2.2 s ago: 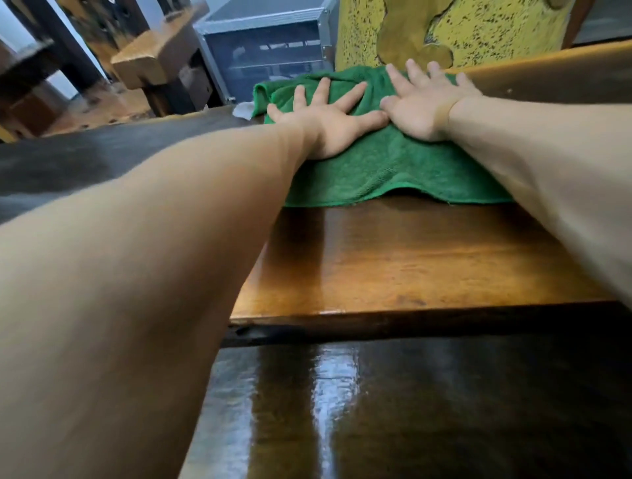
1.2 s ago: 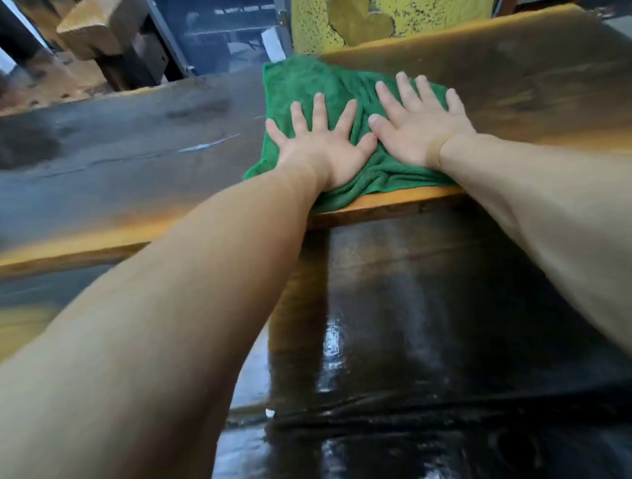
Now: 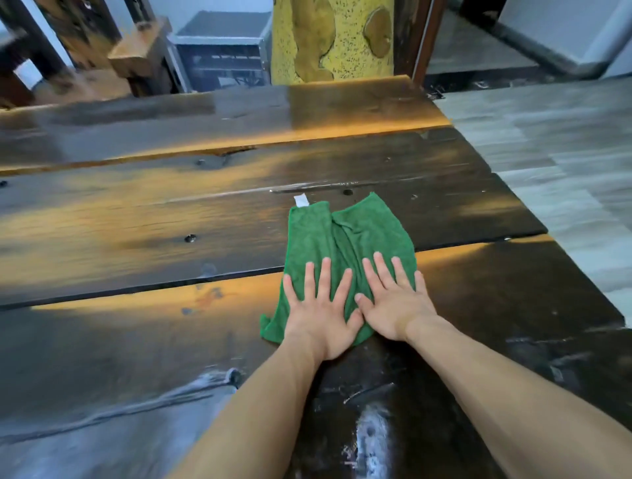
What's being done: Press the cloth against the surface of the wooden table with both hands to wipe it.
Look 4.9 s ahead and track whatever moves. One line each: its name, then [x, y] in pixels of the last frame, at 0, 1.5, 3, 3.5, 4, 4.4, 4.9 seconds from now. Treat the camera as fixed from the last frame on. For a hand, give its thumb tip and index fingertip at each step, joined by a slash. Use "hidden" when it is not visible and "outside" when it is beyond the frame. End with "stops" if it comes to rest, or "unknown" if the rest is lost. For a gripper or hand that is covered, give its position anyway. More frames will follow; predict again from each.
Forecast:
green cleaning cloth: [341, 269] [411, 299] [359, 118] [351, 97] [362, 98] [390, 120] [416, 147]
left hand: [361, 304]/[346, 265] [415, 297]/[400, 272] [360, 102]/[350, 91] [352, 82]/[339, 75] [368, 92]/[357, 84] [400, 122]/[392, 110] [430, 166]/[420, 149]
right hand: [358, 288]/[366, 255] [430, 261]/[438, 234] [360, 96]/[367, 81] [348, 78]/[353, 63] [366, 90]/[374, 75] [399, 116]/[405, 104] [428, 158]/[432, 141]

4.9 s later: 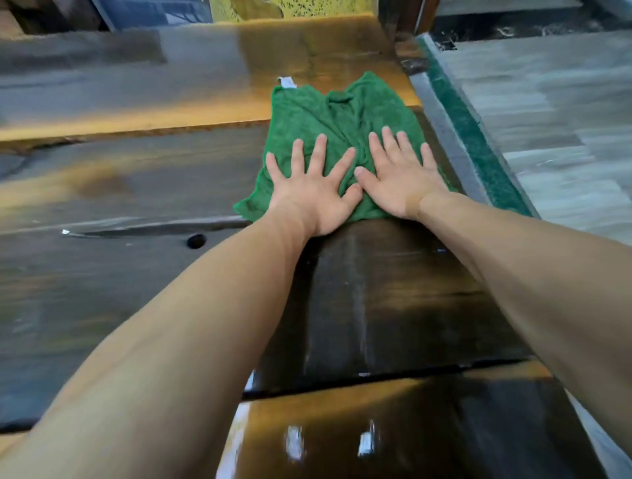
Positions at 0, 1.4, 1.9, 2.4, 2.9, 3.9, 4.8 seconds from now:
green cleaning cloth: [344, 150] outside outside outside [415, 307] [341, 73] [337, 43]
left hand: [360, 187]/[352, 152] outside outside outside [451, 295]/[421, 235] [359, 49]/[343, 28] [341, 30]/[336, 11]
right hand: [360, 172]/[376, 137] outside outside outside [441, 247]/[469, 202] [358, 28]/[377, 1] [344, 26]/outside

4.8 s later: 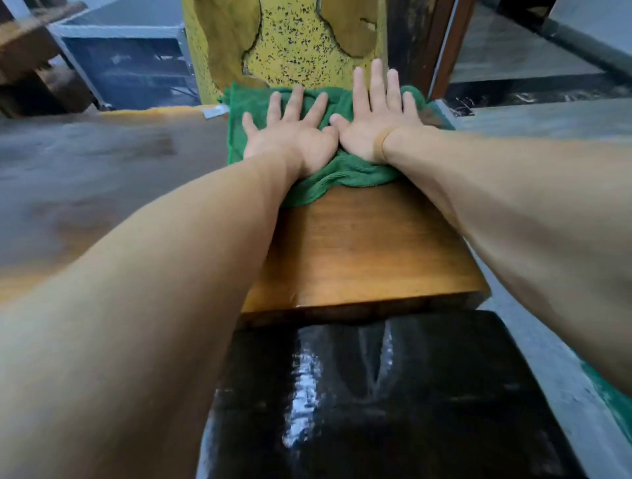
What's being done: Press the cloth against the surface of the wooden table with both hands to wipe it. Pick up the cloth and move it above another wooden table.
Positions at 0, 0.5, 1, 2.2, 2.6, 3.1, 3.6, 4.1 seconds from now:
green cleaning cloth: [326, 138] [312, 269] outside hidden hidden hidden hidden hidden
left hand: [330, 123]/[323, 95] [318, 301]/[316, 240] outside unknown
right hand: [336, 116]/[360, 73] [327, 278]/[348, 214] outside/[351, 478] unknown

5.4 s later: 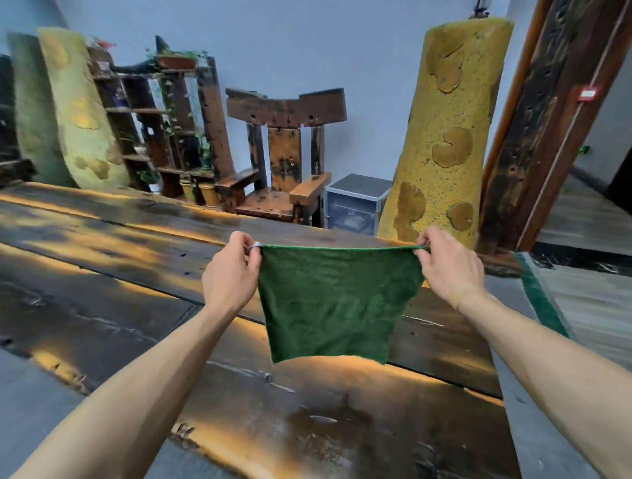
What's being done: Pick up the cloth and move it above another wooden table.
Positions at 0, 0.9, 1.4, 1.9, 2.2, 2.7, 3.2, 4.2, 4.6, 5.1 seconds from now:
green cleaning cloth: [336, 301] [142, 345] [38, 388] outside outside outside outside outside outside outside
left hand: [251, 243]/[246, 247] outside outside outside outside outside outside outside outside outside
right hand: [415, 246]/[419, 244] [215, 242]/[215, 242] [107, 259]/[108, 258] outside outside outside outside outside outside outside

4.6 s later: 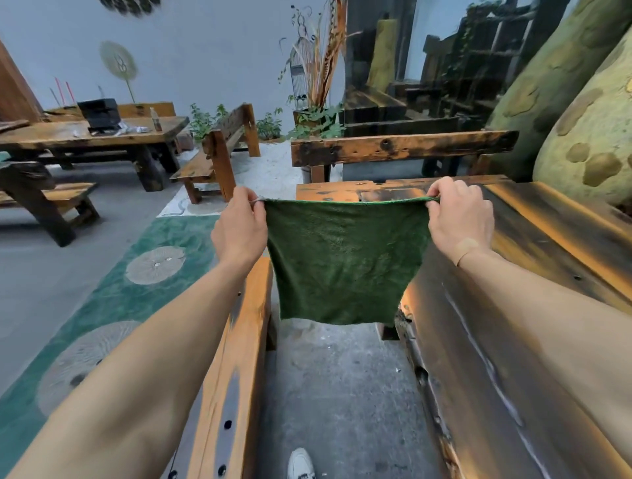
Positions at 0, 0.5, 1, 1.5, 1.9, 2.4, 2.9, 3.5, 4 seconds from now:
green cleaning cloth: [344, 260] [318, 182] [315, 152] [324, 127] [335, 126] [356, 130] [370, 146] [397, 165] [409, 185]
left hand: [254, 198]/[252, 202] [263, 144]/[262, 147] [274, 119]/[273, 122] [290, 107]/[290, 110] [313, 101]/[312, 104] [344, 108]/[343, 111] [367, 122]/[366, 125] [402, 140]/[399, 142] [429, 158]/[427, 159]
right hand: [433, 199]/[435, 196] [375, 145]/[376, 143] [358, 117]/[358, 116] [361, 107]/[361, 107] [374, 108]/[374, 107] [393, 118]/[393, 117] [406, 138]/[406, 136] [440, 163]/[440, 162] [460, 184]/[461, 184]

